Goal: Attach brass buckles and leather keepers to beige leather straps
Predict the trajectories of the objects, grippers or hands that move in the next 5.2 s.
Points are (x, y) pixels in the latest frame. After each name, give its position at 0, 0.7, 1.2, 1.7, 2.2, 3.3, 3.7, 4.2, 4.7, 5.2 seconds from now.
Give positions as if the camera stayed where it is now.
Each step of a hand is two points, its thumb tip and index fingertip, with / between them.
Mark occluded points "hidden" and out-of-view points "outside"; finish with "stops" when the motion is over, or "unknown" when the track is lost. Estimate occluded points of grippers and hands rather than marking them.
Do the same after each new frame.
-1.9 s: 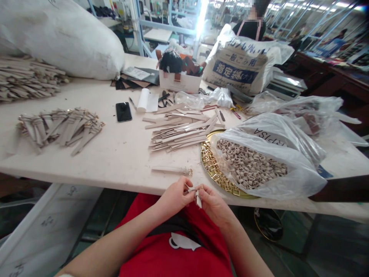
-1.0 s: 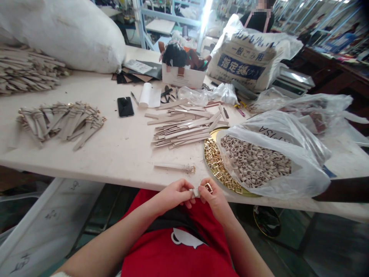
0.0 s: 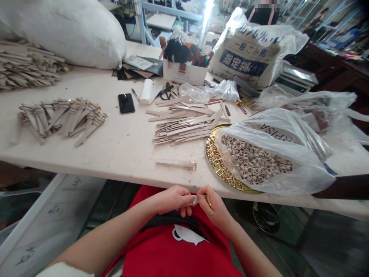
beige leather strap with brass buckle: (193, 201) (191, 203) (186, 205) (182, 207) (183, 207) (174, 163) stops
beige leather strap: hidden hidden hidden hidden hidden hidden (190, 175) (188, 192) (189, 190) (195, 186)
small beige leather keeper: hidden hidden hidden hidden hidden hidden hidden hidden (240, 160) (215, 175)
left hand: (198, 199)/(191, 209) (196, 203)/(191, 213) (195, 204)/(188, 212) (195, 203)/(189, 212) (200, 203)/(192, 212) (177, 133)/(176, 132) (192, 177)/(191, 175) (198, 183)/(202, 179) (199, 186)/(204, 182) (200, 182)/(199, 191)
right hand: (199, 195)/(199, 198) (197, 197)/(197, 201) (195, 198)/(193, 201) (196, 198)/(192, 195) (199, 195)/(195, 192) (188, 159)/(187, 153) (211, 159)/(209, 165) (242, 165)/(246, 166) (240, 160)/(239, 163) (219, 176)/(216, 171)

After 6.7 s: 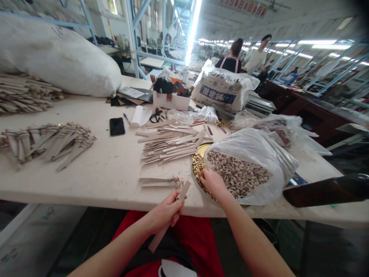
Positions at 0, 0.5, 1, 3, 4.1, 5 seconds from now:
beige leather strap: (170, 216) (173, 211) (173, 207) (173, 196) (168, 211) (172, 209)
small beige leather keeper: (180, 198) (181, 193) (177, 195) hidden hidden (175, 203)
brass buckle: hidden (201, 182) (185, 192) hidden (183, 199) (179, 201)
left hand: (184, 200)/(185, 201) (188, 193)/(188, 196) (185, 192)/(183, 196) (188, 196)/(182, 201) (174, 206)/(172, 216) (180, 207)/(178, 215)
right hand: (202, 177)/(202, 177) (200, 178)/(201, 182) (188, 189)/(189, 195) unknown

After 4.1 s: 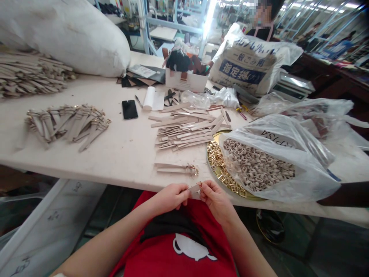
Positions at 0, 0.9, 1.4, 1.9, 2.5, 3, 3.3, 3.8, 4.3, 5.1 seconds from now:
beige leather strap: (184, 197) (189, 195) (188, 195) (187, 196) (188, 194) (199, 193) (195, 194) (192, 194) (191, 189) (187, 190)
brass buckle: (200, 187) (196, 189) (192, 190) (193, 189) (192, 189) hidden hidden hidden hidden (197, 189)
small beige leather keeper: hidden hidden hidden hidden hidden hidden hidden (251, 163) (206, 182) (199, 194)
left hand: (191, 193)/(188, 202) (198, 194)/(195, 202) (196, 194)/(191, 203) (196, 193)/(192, 202) (196, 196)/(190, 206) (204, 193)/(202, 190) (207, 191)/(201, 195) (204, 188)/(199, 194) (203, 185)/(199, 192) (196, 191)/(194, 186)
right hand: (204, 185)/(204, 189) (200, 190)/(200, 190) (194, 195)/(194, 192) (197, 194)/(196, 187) (198, 198)/(199, 201) (214, 186)/(213, 189) (245, 165)/(247, 168) (247, 163)/(248, 167) (210, 181)/(210, 184) (203, 187)/(200, 191)

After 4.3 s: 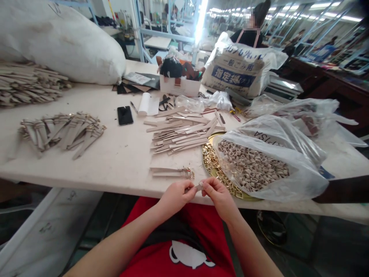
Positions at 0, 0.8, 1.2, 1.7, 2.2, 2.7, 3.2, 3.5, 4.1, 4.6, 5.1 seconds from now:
beige leather strap: (186, 193) (182, 194) (183, 197) (186, 201) (188, 204) (184, 191) (174, 185) (173, 185) stops
brass buckle: hidden (191, 193) (194, 196) (204, 196) (203, 203) (201, 193) (195, 182) stops
small beige leather keeper: (201, 185) (194, 198) (194, 201) (193, 199) (193, 199) (193, 190) (188, 183) stops
left hand: (198, 189)/(194, 196) (190, 194)/(189, 189) (190, 200)/(188, 200) (193, 205)/(192, 202) (193, 206)/(191, 205) (191, 198)/(192, 186) (177, 163)/(177, 161) (171, 147)/(170, 148) (199, 200)/(201, 190) (201, 197)/(204, 195) (196, 189)/(199, 196)
right hand: (204, 183)/(204, 187) (198, 191)/(195, 194) (197, 193)/(196, 199) (197, 196)/(197, 196) (196, 201)/(195, 203) (197, 192)/(192, 188) (195, 179)/(194, 178) (198, 179)/(196, 179) (207, 180)/(203, 179) (239, 166)/(240, 166) (215, 174)/(214, 173)

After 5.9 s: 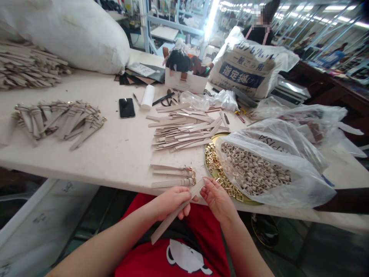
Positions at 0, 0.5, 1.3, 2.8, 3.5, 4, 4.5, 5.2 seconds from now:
beige leather strap: (178, 209) (176, 213) (188, 196) (180, 204) (181, 206) (181, 206) (179, 206) (182, 202)
small beige leather keeper: (205, 179) (203, 183) (198, 190) (191, 194) (192, 194) (191, 196) (189, 196) (189, 186)
brass buckle: hidden hidden hidden hidden hidden hidden (219, 164) (199, 186)
right hand: (206, 181)/(205, 179) (205, 183)/(203, 182) (202, 189)/(200, 192) (223, 166)/(222, 162) (222, 169)/(219, 163) (221, 166)/(219, 165) (223, 167)/(222, 168) (203, 188)/(200, 188)

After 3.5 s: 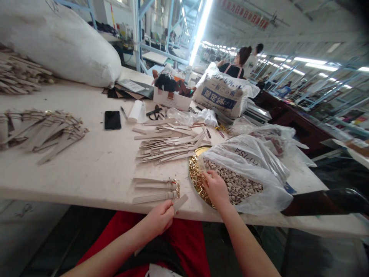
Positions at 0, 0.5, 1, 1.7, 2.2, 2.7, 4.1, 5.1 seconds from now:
beige leather strap: (164, 221) (163, 221) (161, 222) (164, 216) (163, 209) (163, 209) (164, 216) (165, 212)
small beige leather keeper: (175, 208) (174, 210) (172, 210) (171, 199) (169, 201) (169, 201) hidden (168, 208)
brass buckle: hidden hidden (203, 175) (181, 199) (179, 198) (180, 205) (182, 206) (172, 207)
left hand: (178, 207)/(176, 213) (177, 209)/(174, 215) (175, 209)/(173, 216) (181, 197)/(176, 203) (177, 203)/(175, 204) (178, 203)/(176, 205) (172, 213)/(172, 221) (173, 210)/(170, 219)
right hand: (204, 180)/(202, 174) (204, 177)/(202, 177) (206, 179)/(205, 179) (185, 201)/(183, 201) (179, 202)/(178, 197) (183, 201)/(180, 195) (184, 204)/(186, 201) (175, 208)/(174, 208)

